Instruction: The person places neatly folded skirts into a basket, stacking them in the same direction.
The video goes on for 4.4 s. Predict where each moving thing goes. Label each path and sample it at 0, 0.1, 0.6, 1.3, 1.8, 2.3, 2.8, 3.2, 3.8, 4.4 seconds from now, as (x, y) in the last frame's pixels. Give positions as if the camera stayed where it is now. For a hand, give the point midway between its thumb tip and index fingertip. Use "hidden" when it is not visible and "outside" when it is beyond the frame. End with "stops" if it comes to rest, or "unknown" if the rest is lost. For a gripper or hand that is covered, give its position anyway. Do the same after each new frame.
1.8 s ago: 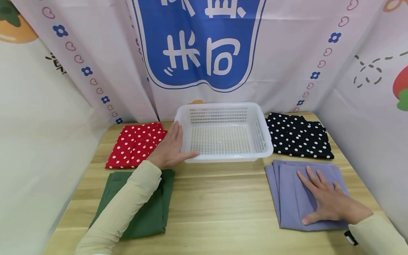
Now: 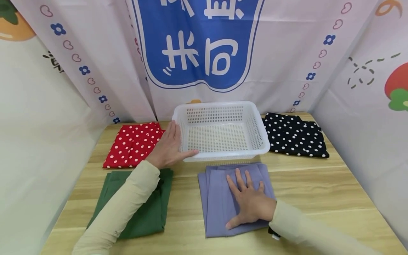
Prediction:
folded lavender skirt: (237, 199) (237, 199) (240, 199) (240, 199) (241, 198) (238, 200) (233, 190) (220, 146) (217, 137) (217, 137)
left hand: (183, 136) (182, 136) (160, 167) (196, 191) (208, 189) (204, 188) (192, 175) (184, 134) (177, 116) (179, 132)
right hand: (220, 198) (224, 193) (265, 173) (260, 188) (254, 185) (254, 187) (253, 175) (238, 137) (243, 114) (266, 119)

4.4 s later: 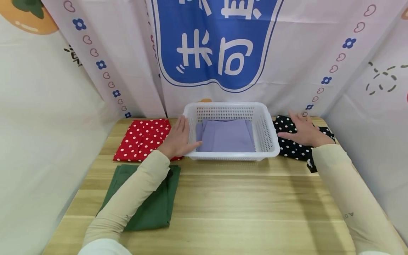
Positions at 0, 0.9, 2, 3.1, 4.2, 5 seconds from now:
folded black polka-dot skirt: (307, 141) (305, 140) (308, 173) (285, 200) (257, 201) (257, 201)
right hand: (277, 122) (277, 137) (282, 172) (257, 198) (243, 194) (291, 192)

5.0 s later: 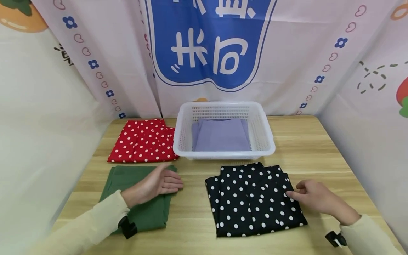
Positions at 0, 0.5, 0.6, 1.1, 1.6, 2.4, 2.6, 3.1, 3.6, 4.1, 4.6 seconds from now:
folded black polka-dot skirt: (253, 200) (253, 200) (253, 200) (255, 201) (253, 204) (232, 150) (226, 135) (221, 134) stops
left hand: (172, 169) (197, 183) (200, 183) (209, 190) (200, 192) (182, 137) (181, 122) (166, 117) (133, 150) (126, 185) (134, 187)
right hand: (287, 190) (285, 193) (284, 195) (283, 195) (288, 197) (266, 147) (257, 133) (263, 124) (256, 126) (250, 128) (250, 128)

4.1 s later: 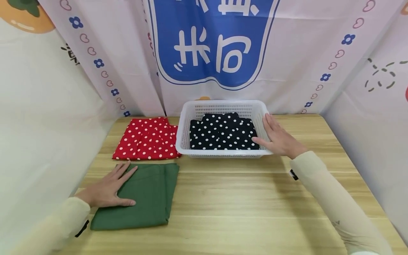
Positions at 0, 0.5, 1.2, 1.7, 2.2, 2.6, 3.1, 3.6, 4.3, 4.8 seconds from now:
folded green skirt: (138, 196) (143, 196) (195, 195) (226, 196) (227, 195) (227, 195) (229, 196) (228, 201) (227, 182) (224, 141)
left hand: (130, 183) (138, 184) (186, 183) (216, 182) (197, 172) (185, 178) (203, 184) (198, 181) (187, 162) (190, 128)
right hand: (254, 127) (254, 127) (254, 127) (254, 126) (269, 139) (268, 171) (246, 191) (250, 185) (253, 166) (245, 130)

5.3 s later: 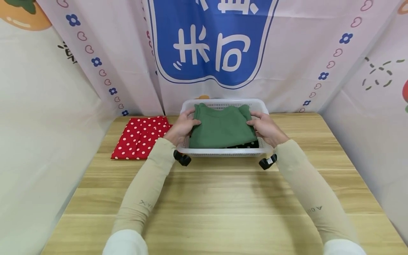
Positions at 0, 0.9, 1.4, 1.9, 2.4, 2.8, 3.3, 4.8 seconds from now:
folded red polka-dot skirt: (144, 138) (144, 138) (147, 138) (147, 141) (147, 152) (146, 166) (142, 191) (223, 201)
left hand: (193, 115) (146, 130) (147, 140) (147, 144) (146, 156) (143, 171) (139, 199) (215, 205)
right hand: (242, 117) (253, 116) unknown

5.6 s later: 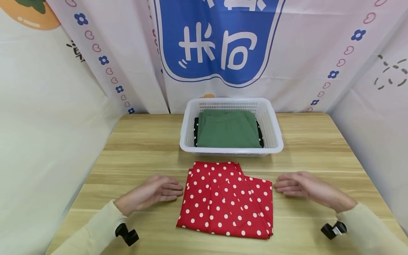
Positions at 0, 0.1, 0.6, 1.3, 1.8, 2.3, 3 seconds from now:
folded red polka-dot skirt: (226, 200) (226, 200) (226, 200) (227, 202) (234, 201) (228, 147) (229, 125)
left hand: (171, 181) (173, 182) (184, 187) (188, 186) (183, 186) (179, 141) (190, 117)
right hand: (275, 175) (274, 182) (256, 194) (248, 197) (260, 193) (255, 143) (253, 119)

